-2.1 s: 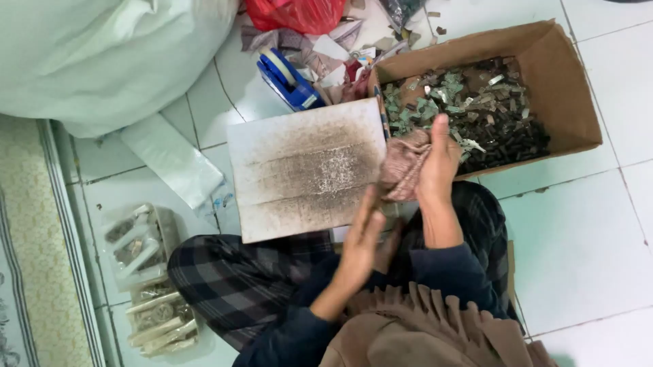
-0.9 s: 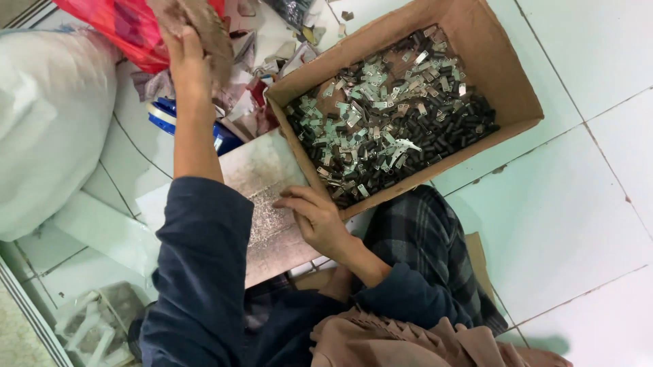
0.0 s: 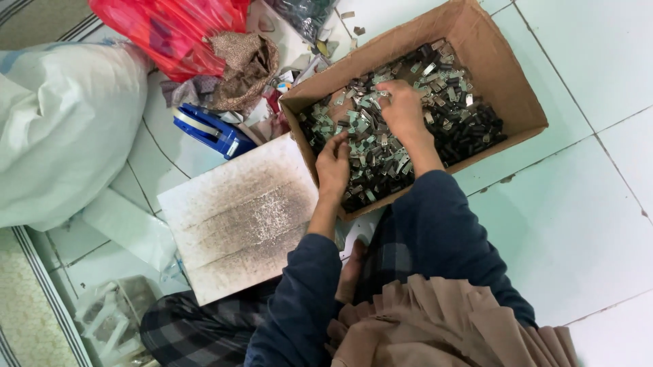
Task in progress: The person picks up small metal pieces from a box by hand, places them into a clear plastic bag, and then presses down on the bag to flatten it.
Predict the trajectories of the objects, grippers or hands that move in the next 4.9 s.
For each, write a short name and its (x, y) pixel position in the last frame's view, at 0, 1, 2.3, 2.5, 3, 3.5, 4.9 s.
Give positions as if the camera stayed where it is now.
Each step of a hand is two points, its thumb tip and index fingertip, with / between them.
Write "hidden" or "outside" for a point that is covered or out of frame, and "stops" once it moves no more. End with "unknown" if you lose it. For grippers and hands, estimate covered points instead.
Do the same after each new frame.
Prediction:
handful of small metal pieces: hidden hidden (352, 143) (356, 142) (347, 143) (347, 143) (229, 229)
left hand: (343, 146)/(345, 133) (343, 146)/(345, 139) (332, 135)/(352, 126) (329, 134)/(351, 124) (327, 133)/(347, 121) (326, 133)/(347, 121) (288, 161)/(297, 143)
right hand: (382, 97)/(377, 87) (365, 129)/(369, 117) (369, 134)/(358, 125) (374, 130)/(366, 120) (354, 144)/(352, 126) (356, 141)/(353, 126) (314, 150)/(304, 143)

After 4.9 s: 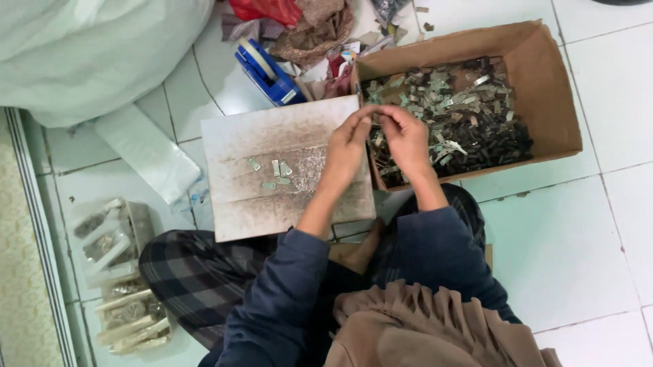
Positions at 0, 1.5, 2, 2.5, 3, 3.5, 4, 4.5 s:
left hand: (366, 119)/(376, 105) (397, 142)/(398, 128) (400, 137)/(400, 128) (401, 135)/(399, 126) (401, 130)/(402, 122) (402, 126)/(407, 116) (403, 98)/(410, 94) (401, 90)/(413, 97)
right hand: (381, 119)/(375, 110) (441, 115)/(441, 112) (443, 106)/(447, 102) (421, 116)/(418, 97) (422, 119)/(427, 98) (437, 109)/(432, 100) (444, 98)/(433, 78) (443, 102)/(432, 76)

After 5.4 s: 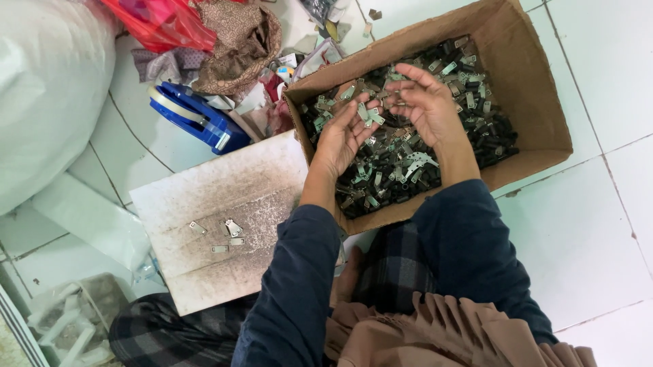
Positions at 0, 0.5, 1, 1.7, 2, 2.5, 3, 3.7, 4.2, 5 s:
handful of small metal pieces: (369, 115) (369, 114) (370, 116) (373, 116) (371, 117) (373, 116) (330, 143) (243, 201) stops
left hand: (353, 104)/(367, 95) (358, 117)/(361, 97) (362, 111)/(363, 95) (364, 130)/(364, 91) (363, 128)/(363, 92) (367, 125)/(366, 88) (327, 155)/(320, 117) (271, 189)/(273, 155) (362, 150)/(356, 133) (366, 160)/(366, 145)
right hand: (403, 94)/(397, 66) (376, 115)/(378, 99) (378, 113)/(377, 103) (382, 106)/(383, 87) (379, 107)/(383, 88) (380, 114)/(380, 94) (334, 143)/(332, 127) (326, 147)/(317, 138) (384, 131)/(372, 127) (386, 157)/(378, 142)

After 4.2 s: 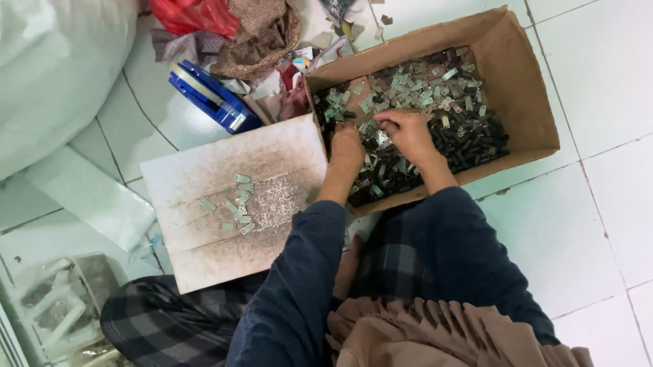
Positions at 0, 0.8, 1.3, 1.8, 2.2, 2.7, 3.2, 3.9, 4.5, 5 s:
handful of small metal pieces: hidden (375, 147) (373, 146) (384, 111) (386, 104) (382, 108) (377, 110) (383, 109) (382, 107) (381, 101)
left hand: (358, 145)/(353, 129) (362, 154)/(363, 140) (364, 157)/(363, 148) (368, 119)/(376, 100) (375, 106)/(376, 91) (375, 108)/(371, 90) (377, 113)/(375, 93) (369, 107)/(368, 94) (368, 106)/(371, 90) (369, 105)/(372, 86)
right hand: (384, 123)/(374, 117) (383, 150)/(375, 136) (383, 152)/(375, 141) (398, 114)/(394, 100) (400, 105)/(396, 93) (398, 108)/(392, 96) (392, 112)/(389, 97) (398, 113)/(394, 90) (404, 105)/(405, 80) (401, 105)/(399, 85)

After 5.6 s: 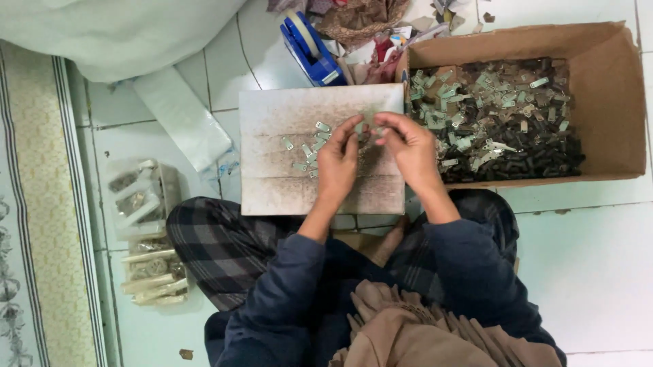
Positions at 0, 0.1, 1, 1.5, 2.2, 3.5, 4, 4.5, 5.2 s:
handful of small metal pieces: (367, 129) (339, 147) (331, 150) stops
handful of small metal pieces: hidden hidden hidden hidden hidden (445, 145) (458, 121) (462, 128) (464, 125)
left hand: (352, 138)/(358, 114) (326, 149)/(332, 126) (424, 152)/(428, 134) (419, 145)/(422, 131) (418, 141)/(421, 124) (438, 161)/(437, 137) (446, 118)/(450, 108) (449, 111)/(456, 107) (455, 125)/(455, 113)
right hand: (385, 129)/(376, 114) (355, 142)/(344, 124) (481, 135)/(471, 123) (460, 146)/(456, 136) (456, 142)/(453, 120) (445, 165)/(442, 132) (463, 138)/(464, 111) (471, 131)/(478, 105) (494, 116)/(500, 101)

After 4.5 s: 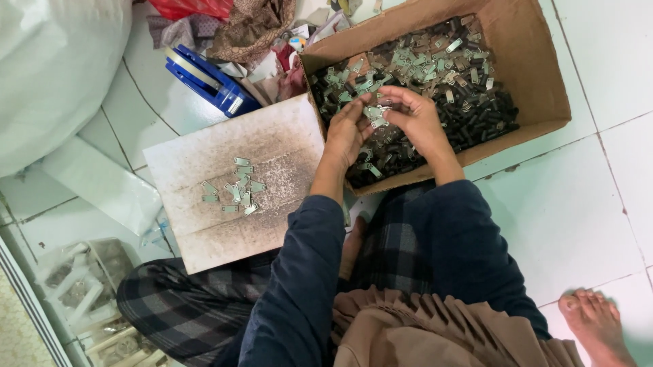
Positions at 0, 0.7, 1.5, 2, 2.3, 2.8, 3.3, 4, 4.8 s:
handful of small metal pieces: (377, 115) (378, 111) (383, 107) (383, 109) (380, 109) (376, 108) (333, 126) (227, 197) (232, 201)
left hand: (359, 102)/(367, 94) (371, 113)/(368, 99) (378, 109)/(371, 93) (382, 112)/(368, 93) (379, 110)/(365, 91) (368, 102)/(370, 90) (301, 120)/(324, 107) (182, 221)/(193, 202) (161, 241)/(156, 240)
right hand: (384, 117)/(380, 90) (399, 96)/(399, 80) (393, 100)/(394, 85) (388, 102)/(390, 88) (382, 107)/(386, 92) (385, 102)/(384, 90) (343, 117)/(341, 101) (255, 187)/(244, 181) (170, 234)/(175, 231)

